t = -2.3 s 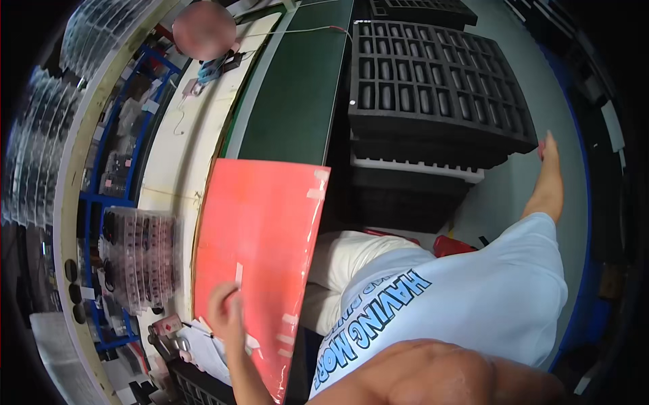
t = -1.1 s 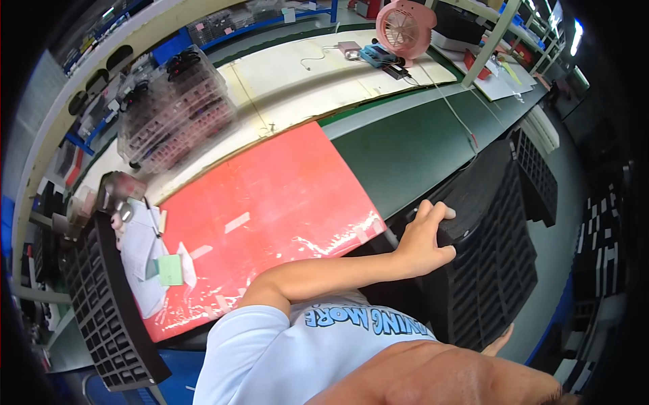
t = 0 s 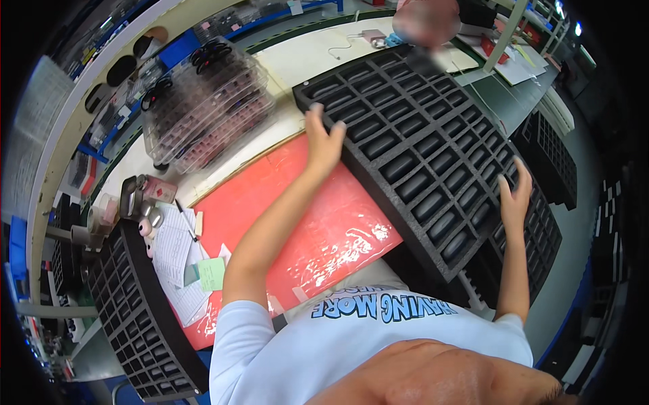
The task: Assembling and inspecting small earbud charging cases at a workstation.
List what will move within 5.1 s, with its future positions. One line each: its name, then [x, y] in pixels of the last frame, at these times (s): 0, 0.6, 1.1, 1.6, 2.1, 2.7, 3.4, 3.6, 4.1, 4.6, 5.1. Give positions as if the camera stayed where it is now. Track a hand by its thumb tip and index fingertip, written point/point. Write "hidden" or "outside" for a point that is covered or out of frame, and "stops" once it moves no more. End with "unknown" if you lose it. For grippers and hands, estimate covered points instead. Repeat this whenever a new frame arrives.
black foam compartment tray: [416, 157] [376, 176] [324, 172] stops
black earbud charging case: hidden hidden hidden [280, 181] [258, 199] [270, 193] [251, 199] [243, 202] [250, 197] stops
black ear-hook earbud: hidden hidden hidden hidden hidden hidden hidden [243, 179] [245, 202] [233, 196] [233, 196]
black ear-hook earbud: hidden hidden hidden hidden hidden hidden hidden [250, 180] [255, 185] [255, 190] [255, 199]
left hand: [340, 125]/[317, 105] [271, 211]/[275, 204] [256, 208]/[265, 199] [258, 210]/[253, 189] [255, 201]/[235, 190] [272, 214]/[250, 191] [245, 209]/[232, 199] [237, 208]/[226, 198] [236, 207]/[241, 197] [237, 207]/[231, 189] [239, 209]/[231, 190]
right hand: [505, 178]/[519, 158] [366, 123]/[347, 100] [368, 115]/[352, 104] [265, 165]/[264, 165] [260, 196]/[252, 188] [217, 90]/[212, 77] [217, 30]/[221, 38] [244, 172]/[247, 170] [259, 168]/[251, 179] [263, 188]/[260, 180] [267, 119]/[274, 117]

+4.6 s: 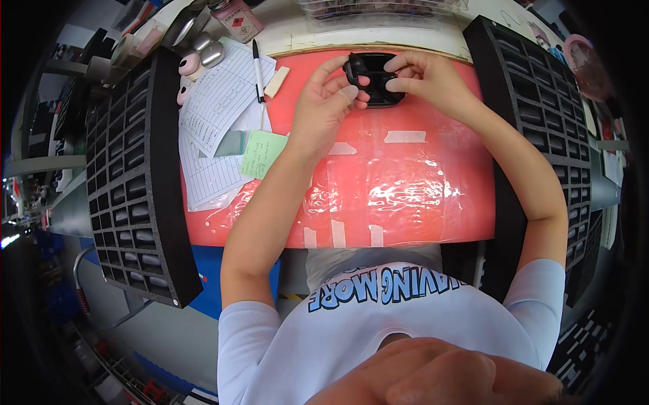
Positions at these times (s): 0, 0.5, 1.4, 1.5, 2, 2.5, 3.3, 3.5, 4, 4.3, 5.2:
black earbud charging case: [377, 84] [377, 84] [352, 70] [329, 63] [327, 57] [317, 71] stops
black earbud charging case: hidden hidden hidden hidden [506, 35] [435, 85] [398, 75] [397, 75] [399, 73] [388, 71] [401, 72]
black ear-hook earbud: [354, 69] [354, 70] [348, 78] [324, 72] [317, 75] [310, 78] stops
black ear-hook earbud: [386, 79] [383, 91] [363, 76] [339, 67] [332, 72] [325, 76] stops
left hand: [354, 86]/[353, 61] [356, 90]/[352, 60] [331, 51]/[326, 45] [306, 48]/[301, 43] [338, 58]/[325, 43] [417, 100]/[392, 62] [406, 125]/[401, 85] [399, 126]/[396, 87] [401, 101]/[401, 81] [389, 97]/[390, 81] [398, 97]/[402, 82]
right hand: [393, 84]/[389, 71] [457, 20]/[456, 23] [504, 46]/[498, 28] [506, 44]/[499, 26] [505, 39]/[503, 23] [429, 53]/[411, 49] [408, 47]/[400, 34] outside outside outside [423, 87]/[412, 87]

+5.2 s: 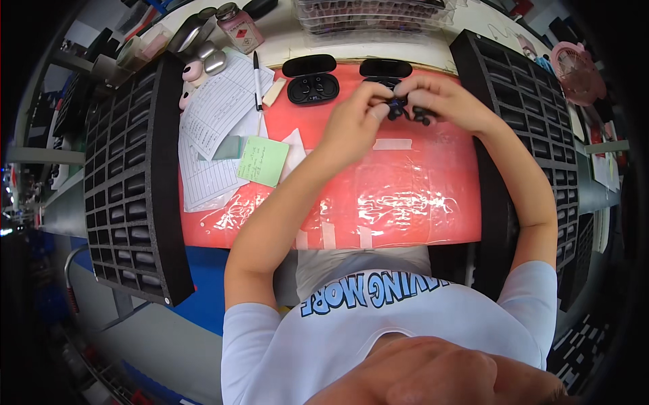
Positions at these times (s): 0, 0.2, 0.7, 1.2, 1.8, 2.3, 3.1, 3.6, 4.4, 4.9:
black ear-hook earbud: [396, 107] [375, 93] [380, 93] [395, 120] [397, 125] [402, 117] [390, 108] [393, 106] [379, 98] [379, 102]
black ear-hook earbud: [422, 114] [426, 86] [420, 85] [419, 94] [416, 105] [421, 100] [408, 91] [408, 91] [405, 90] [396, 97]
left hand: [387, 106]/[391, 93] [368, 91]/[379, 78] [365, 91]/[378, 80] [386, 106]/[399, 107] [384, 107]/[404, 110] [386, 104]/[406, 102] [382, 102]/[395, 93] [380, 102]/[392, 90] [366, 87]/[377, 86] [402, 117]/[388, 97]
right hand: [410, 97]/[400, 98] [436, 73]/[414, 71] [429, 81]/[414, 75] [396, 105]/[405, 107] [398, 110]/[395, 103] [409, 82]/[404, 83] [420, 90]/[399, 77] [418, 90]/[398, 76] [414, 82]/[397, 75] [411, 98]/[396, 82]

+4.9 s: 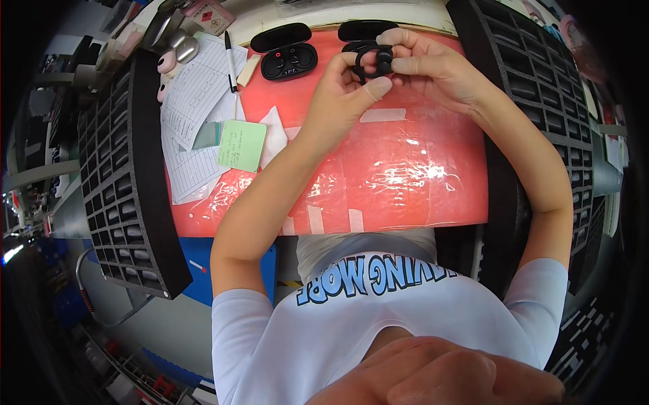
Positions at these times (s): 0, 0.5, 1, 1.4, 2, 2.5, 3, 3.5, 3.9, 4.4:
black ear-hook earbud: [359, 69] [359, 72] [360, 74] [360, 75] [346, 61] [357, 57] [362, 56] [358, 55] [356, 53] [352, 52]
black ear-hook earbud: [378, 61] [380, 61] [377, 61] [378, 60] [373, 52] [381, 52] [378, 51] [374, 50] [372, 50] [368, 50]
left hand: [387, 83]/[370, 62] [381, 89]/[374, 63] [385, 88]/[374, 62] [385, 88]/[376, 68] [348, 66]/[354, 52] [351, 69]/[349, 41] [357, 65]/[364, 49] [357, 78]/[381, 55] [363, 75]/[382, 56] [431, 105]/[435, 79]
right hand: [397, 60]/[378, 44] [395, 57]/[374, 43] [393, 56]/[371, 45] [394, 54]/[372, 45] [383, 56]/[377, 47] [386, 46]/[389, 36] [390, 49]/[392, 40] outside/[466, 0] [501, 29]/[501, 24] [519, 37]/[514, 18]

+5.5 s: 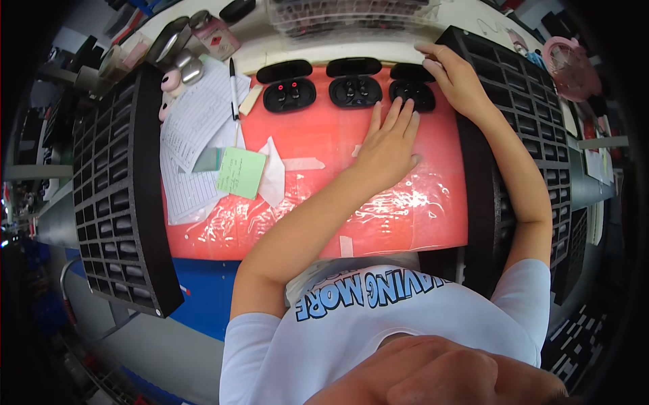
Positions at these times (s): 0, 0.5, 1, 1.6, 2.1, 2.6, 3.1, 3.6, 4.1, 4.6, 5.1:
black ear-hook earbud: hidden hidden hidden [423, 122] [399, 104] [402, 104] [397, 103] [393, 99] [397, 114] stops
black ear-hook earbud: hidden hidden hidden [440, 129] [429, 100] [429, 98] [426, 96] [428, 89] [414, 103] stops
left hand: [418, 156]/[416, 112] [414, 152]/[417, 121] [414, 135]/[415, 115] [417, 121]/[416, 110] [388, 103]/[398, 94] [390, 103]/[397, 92] [387, 98]/[395, 92] [390, 104]/[393, 90] [417, 124]/[412, 110] [416, 125]/[412, 114] [415, 123]/[409, 117]
right hand: [429, 62]/[423, 48] outside outside [429, 119]/[427, 125] [439, 99]/[421, 87] [439, 97]/[422, 86] [436, 92]/[420, 83] [440, 82]/[424, 75] [429, 101]/[411, 89] stops

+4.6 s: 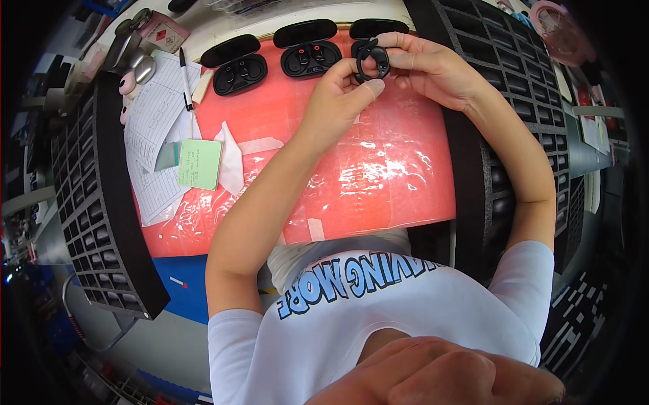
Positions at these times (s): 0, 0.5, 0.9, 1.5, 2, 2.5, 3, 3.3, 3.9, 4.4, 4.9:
black ear-hook earbud: [358, 77] [359, 79] [358, 78] [356, 85] [356, 86] [349, 76] [341, 65] stops
black ear-hook earbud: [374, 61] [377, 62] [376, 62] [374, 65] [375, 64] [374, 64] [378, 47] [380, 50] [381, 57] [380, 59] [381, 65]
left hand: [383, 85]/[378, 73] [382, 83]/[375, 77] [382, 83]/[375, 77] [381, 89]/[384, 80] [383, 88]/[385, 80] [382, 84]/[383, 79] [361, 62]/[365, 50] [365, 66]/[369, 50] [364, 66]/[368, 52] [365, 67]/[367, 52] [362, 70]/[369, 58]
right hand: [392, 56]/[372, 48] [392, 59]/[375, 50] [391, 60]/[375, 49] [389, 62]/[375, 51] [389, 59]/[374, 50] [387, 63]/[372, 51] [395, 67]/[391, 49] [396, 65]/[394, 51] [390, 76]/[387, 56] [388, 79]/[386, 60] [389, 83]/[387, 63]

